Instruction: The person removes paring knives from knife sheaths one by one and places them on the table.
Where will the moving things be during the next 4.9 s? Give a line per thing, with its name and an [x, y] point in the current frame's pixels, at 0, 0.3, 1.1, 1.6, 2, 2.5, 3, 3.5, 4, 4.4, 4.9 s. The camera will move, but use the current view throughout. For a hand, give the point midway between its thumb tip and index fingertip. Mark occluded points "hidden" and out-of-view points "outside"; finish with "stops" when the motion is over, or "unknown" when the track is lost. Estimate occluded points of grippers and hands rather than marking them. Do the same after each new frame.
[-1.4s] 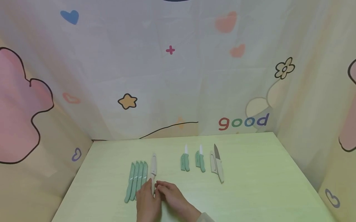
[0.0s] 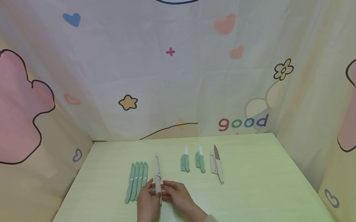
cream-handled steel paring knife: [158, 179] [160, 179] [173, 180] [181, 180] [187, 182] [193, 183] [197, 186] [198, 188] [198, 190] [198, 191] [198, 193]
cream knife sheath: [157, 165] [158, 165] [171, 164] [180, 164] [185, 165] [192, 166] [196, 170] [197, 171] [198, 173] stops
left hand: [159, 181] [162, 182] [175, 185] [183, 186] [188, 187] [194, 189] [198, 192] [197, 189] [195, 170] stops
right hand: [166, 179] [169, 179] [175, 182] [182, 182] [187, 183] [193, 185] [197, 188] [198, 189] [198, 192] [197, 194] [198, 195]

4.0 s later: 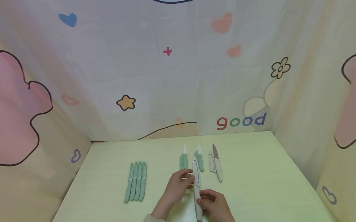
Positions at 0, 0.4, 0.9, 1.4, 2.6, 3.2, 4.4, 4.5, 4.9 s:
cream-handled steel paring knife: [197, 189] [197, 190] [197, 192] [198, 193] [197, 195] [196, 203] [197, 207] [198, 207] [199, 204]
cream knife sheath: [196, 172] [197, 173] [197, 174] [197, 174] [195, 172] [192, 168] [184, 165] [185, 167] [188, 172]
left hand: [194, 169] [196, 169] [196, 169] [197, 170] [194, 168] [192, 163] [185, 161] [186, 162] [188, 167]
right hand: [197, 191] [196, 193] [197, 194] [197, 195] [197, 198] [196, 207] [199, 212] [199, 211] [200, 208]

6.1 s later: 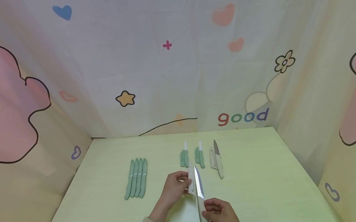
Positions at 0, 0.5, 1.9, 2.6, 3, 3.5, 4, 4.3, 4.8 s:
cream-handled steel paring knife: [201, 199] [202, 197] [202, 192] [202, 193] [200, 194] [199, 191] stops
cream knife sheath: [192, 181] [193, 183] [195, 191] [195, 194] [192, 194] [192, 190] stops
left hand: [192, 173] [193, 176] [195, 186] [195, 187] [192, 187] [192, 184] stops
right hand: [201, 202] [202, 201] [201, 195] [202, 195] [201, 194] [199, 191] stops

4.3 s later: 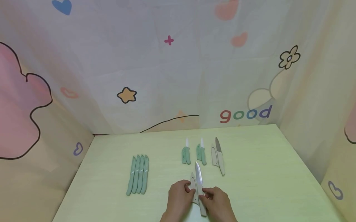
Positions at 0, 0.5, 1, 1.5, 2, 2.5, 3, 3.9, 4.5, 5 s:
green-handled white paring knife: [145, 173] [145, 173] [145, 173] [145, 173] [145, 173] [145, 173] [145, 173] [148, 174] [149, 175] [154, 175]
left hand: [192, 182] [192, 182] [192, 182] [191, 182] [186, 182] [170, 181] [148, 177] [151, 175] [151, 174] [156, 176]
right hand: [200, 188] [201, 188] [201, 188] [201, 188] [202, 184] [189, 183] [168, 180] [155, 178] [157, 179] [160, 180]

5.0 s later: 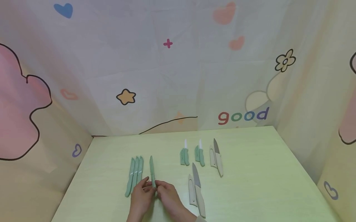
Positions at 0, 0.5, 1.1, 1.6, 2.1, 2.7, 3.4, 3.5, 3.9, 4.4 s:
green-handled white paring knife: [153, 176] [156, 177] [167, 179] [175, 180] [186, 181] [193, 182] [194, 184] [194, 184] [194, 186] [194, 188]
green knife sheath: [151, 165] [155, 165] [166, 166] [174, 166] [185, 167] [193, 168] [194, 170] [194, 170] [193, 172] [193, 173]
left hand: [154, 178] [161, 179] [171, 183] [179, 182] [188, 184] [195, 185] [195, 186] [195, 184] [191, 170] [193, 168]
right hand: [159, 181] [161, 179] [169, 182] [178, 182] [186, 183] [193, 184] [194, 186] [194, 186] [195, 188] [194, 189]

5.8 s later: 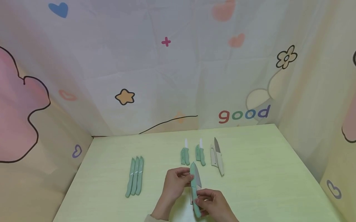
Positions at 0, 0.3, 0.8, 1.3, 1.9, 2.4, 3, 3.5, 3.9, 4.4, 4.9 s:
green-handled white paring knife: [194, 189] [194, 191] [193, 194] [191, 199] [190, 202] [193, 195] [204, 188] [208, 187] [209, 187] [212, 187] [216, 188]
green knife sheath: [193, 175] [192, 173] [191, 172] [186, 171] [179, 171] [184, 179] [197, 190] [204, 193] [206, 193] [207, 193] [210, 192]
left hand: [193, 169] [192, 167] [191, 167] [187, 166] [180, 166] [185, 173] [196, 182] [203, 185] [205, 185] [206, 185] [209, 182]
right hand: [194, 192] [194, 193] [194, 197] [192, 202] [192, 205] [194, 196] [203, 188] [207, 187] [209, 187] [211, 189] [216, 188]

